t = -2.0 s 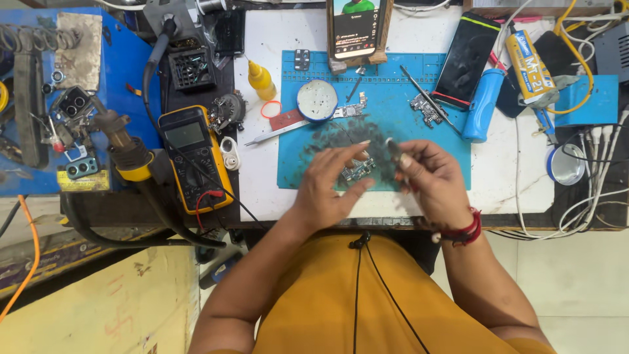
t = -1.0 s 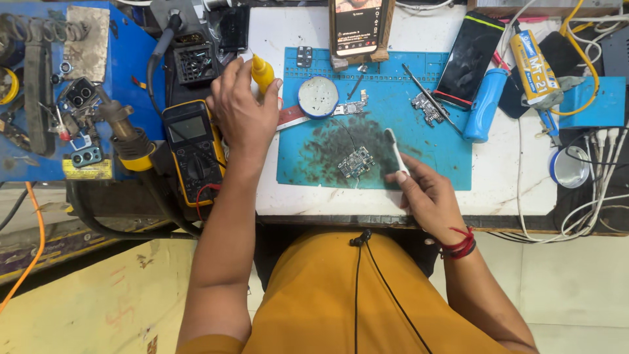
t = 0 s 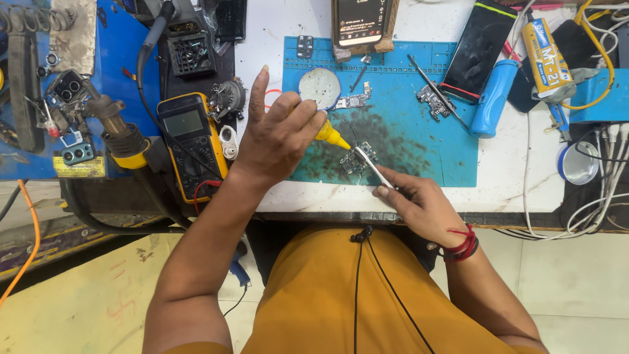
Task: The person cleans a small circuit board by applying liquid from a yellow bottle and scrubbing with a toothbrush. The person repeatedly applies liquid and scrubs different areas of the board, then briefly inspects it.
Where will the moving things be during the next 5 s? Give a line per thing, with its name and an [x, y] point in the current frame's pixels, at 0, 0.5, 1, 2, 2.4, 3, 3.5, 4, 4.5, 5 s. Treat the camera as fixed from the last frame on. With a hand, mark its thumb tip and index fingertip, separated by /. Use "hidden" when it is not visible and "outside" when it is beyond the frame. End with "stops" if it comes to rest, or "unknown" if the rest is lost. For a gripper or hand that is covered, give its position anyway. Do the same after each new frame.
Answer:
yellow squeeze bottle: [320, 129] [320, 128] [313, 119] [261, 67] stops
white toothbrush: [389, 186] [389, 186] [390, 185] [400, 180] [399, 183] [401, 176] [419, 163] [400, 166] [394, 163] [398, 160]
small circuit board: [358, 158] [358, 158] [358, 158] [356, 168] [354, 170] [357, 172] [360, 163] stops
left hand: [316, 123]/[320, 114] [315, 121]/[319, 114] [301, 117]/[310, 102] [360, 181]/[345, 146] [360, 181]/[342, 144] [360, 180]/[344, 142] [370, 184]/[349, 132] [368, 182]/[357, 137] stops
right hand: [382, 191]/[375, 167] [383, 192]/[376, 167] [386, 189]/[377, 170] [390, 192]/[379, 167] [385, 198]/[377, 171] [389, 196]/[380, 160] [412, 171]/[407, 159] [400, 175]/[381, 163] [397, 174]/[372, 162] [399, 170]/[376, 159]

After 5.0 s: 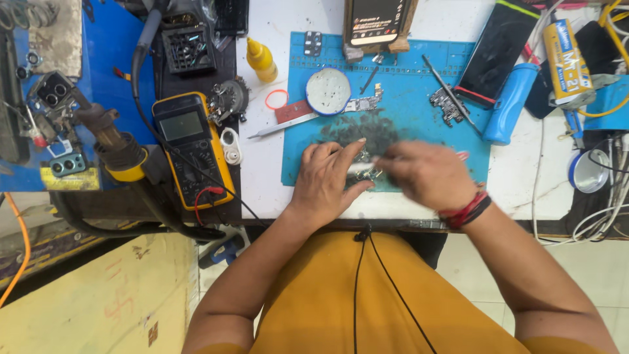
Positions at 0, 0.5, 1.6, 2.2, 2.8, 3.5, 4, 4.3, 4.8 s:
white toothbrush: [403, 162] [411, 162] [419, 178] [420, 170] [404, 181] [405, 184] [407, 188] [414, 191] [435, 172]
left hand: [370, 188]/[361, 142] [370, 187]/[361, 142] [370, 187]/[362, 142] [370, 186]/[361, 136] [370, 185]/[361, 140] [369, 185]/[355, 134] [369, 183]/[358, 133] [370, 186]/[358, 134] [357, 178]/[370, 142]
right hand: [403, 172]/[380, 160] [409, 176]/[389, 158] [412, 185]/[399, 177] [400, 174]/[388, 157] [390, 187]/[377, 156] [389, 197]/[379, 169] [377, 192]/[372, 165] [383, 193]/[369, 169] [428, 169]/[425, 155]

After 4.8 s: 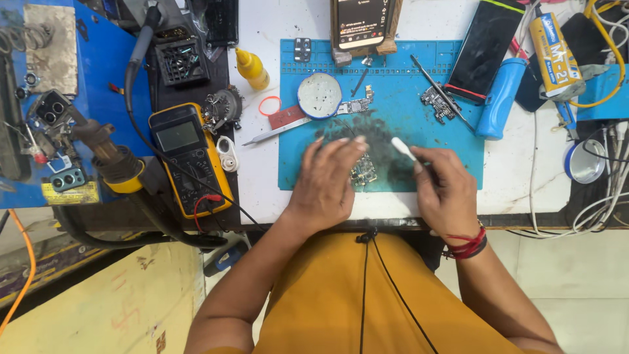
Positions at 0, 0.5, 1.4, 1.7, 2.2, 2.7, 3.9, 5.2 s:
white toothbrush: [429, 171] [413, 179] [386, 182] [386, 180] [399, 199] [382, 172] [415, 191] [411, 165]
small circuit board: [362, 172] [356, 162] [350, 167] [351, 165] [356, 165] [351, 164] [357, 168] [356, 171]
left hand: [352, 180]/[363, 143] [362, 176]/[348, 147] [358, 179]/[348, 155] [359, 177]/[349, 153] [360, 176]/[348, 152] [358, 181]/[348, 158] [354, 187]/[369, 137] [366, 194]/[343, 133]
right hand: [422, 168]/[418, 155] [404, 183]/[396, 168] [381, 198]/[369, 164] [383, 197]/[369, 163] [389, 203]/[372, 166] [374, 185]/[366, 153] [412, 192]/[409, 175] [402, 170]/[380, 159]

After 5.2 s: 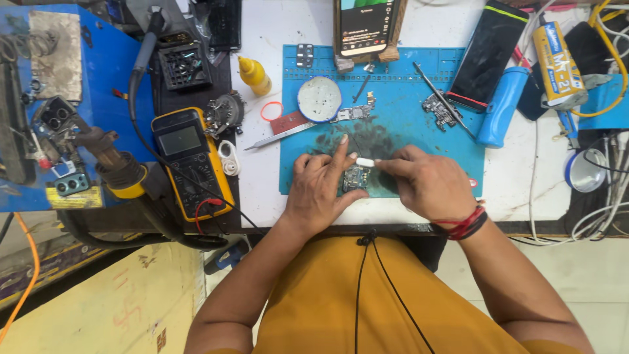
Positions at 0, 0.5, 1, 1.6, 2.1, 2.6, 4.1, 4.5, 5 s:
yellow squeeze bottle: [255, 76] [255, 76] [255, 76] [255, 76] [277, 103] [329, 145] [320, 144] [324, 145] [318, 137]
white toothbrush: [411, 171] [416, 171] [433, 161] [411, 190] [406, 199] [394, 199] [390, 201] [394, 199] [398, 197]
left hand: [366, 199]/[343, 138] [366, 199]/[337, 135] [367, 196]/[343, 136] [281, 100]/[220, 65] [290, 99]/[271, 74] [320, 129]/[325, 119] [317, 131]/[322, 122] [320, 132]/[326, 124] [319, 125]/[321, 119]
right hand: [402, 176]/[380, 164] [404, 174]/[384, 165] [418, 160]/[408, 147] [405, 187]/[383, 171] [400, 199]/[386, 169] [388, 204]/[374, 177] [387, 206]/[369, 185] [390, 202]/[373, 181] [395, 200]/[378, 179]

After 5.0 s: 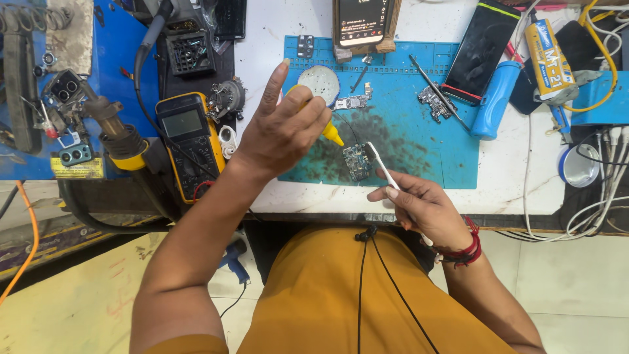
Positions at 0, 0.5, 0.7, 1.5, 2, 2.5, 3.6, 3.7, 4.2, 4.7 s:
yellow squeeze bottle: [318, 122] [322, 127] [324, 132] [332, 120] [333, 124] [274, 76] [266, 63] stops
white toothbrush: [397, 189] [400, 190] [400, 190] [401, 189] [403, 188] [403, 185] [408, 158] [410, 154] [416, 158] [395, 170]
left hand: [320, 114]/[322, 109] [325, 121]/[324, 119] [325, 125]/[325, 123] [328, 109]/[329, 107] [328, 115]/[330, 112] [287, 84]/[275, 54] [362, 183]/[344, 124] [361, 185]/[344, 125] [363, 185]/[339, 124] [369, 166]/[359, 124]
right hand: [393, 191]/[378, 171] [395, 191]/[379, 171] [396, 190]/[380, 171] [399, 190]/[383, 171] [399, 190]/[384, 168] [401, 187]/[387, 167] [408, 171]/[383, 155] [412, 168]/[386, 150] [412, 168]/[392, 159] [380, 169]/[377, 158]

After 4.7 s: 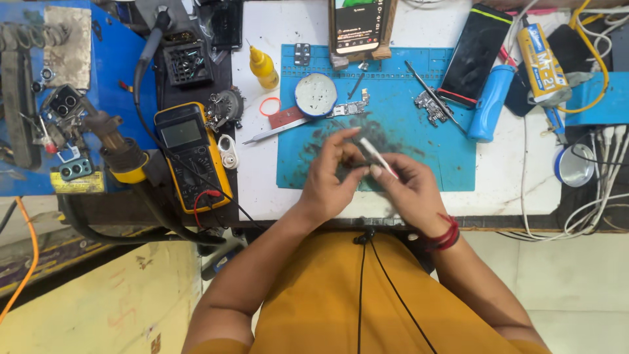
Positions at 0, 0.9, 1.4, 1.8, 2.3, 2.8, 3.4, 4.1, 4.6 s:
white toothbrush: [392, 175] [380, 190] [366, 189] [376, 205] [366, 206] [363, 210] [362, 186] [365, 180] [363, 187]
small circuit board: [354, 162] [355, 167] [349, 176] [345, 160] [339, 161] [338, 174] [343, 160] [345, 162] [345, 170]
left hand: [366, 171]/[356, 130] [310, 141]/[368, 122] [303, 144]/[361, 130] [303, 133]/[353, 114] [324, 141]/[329, 113] [323, 147]/[314, 118] [311, 139]/[344, 119] [311, 137]/[354, 121] [318, 148]/[350, 129]
right hand: [377, 174]/[373, 163] [383, 210]/[369, 183] [377, 217]/[364, 185] [374, 215]/[356, 178] [372, 221]/[354, 187] [369, 221]/[353, 187] [370, 217]/[355, 184] [375, 215]/[360, 176] [372, 221]/[358, 185]

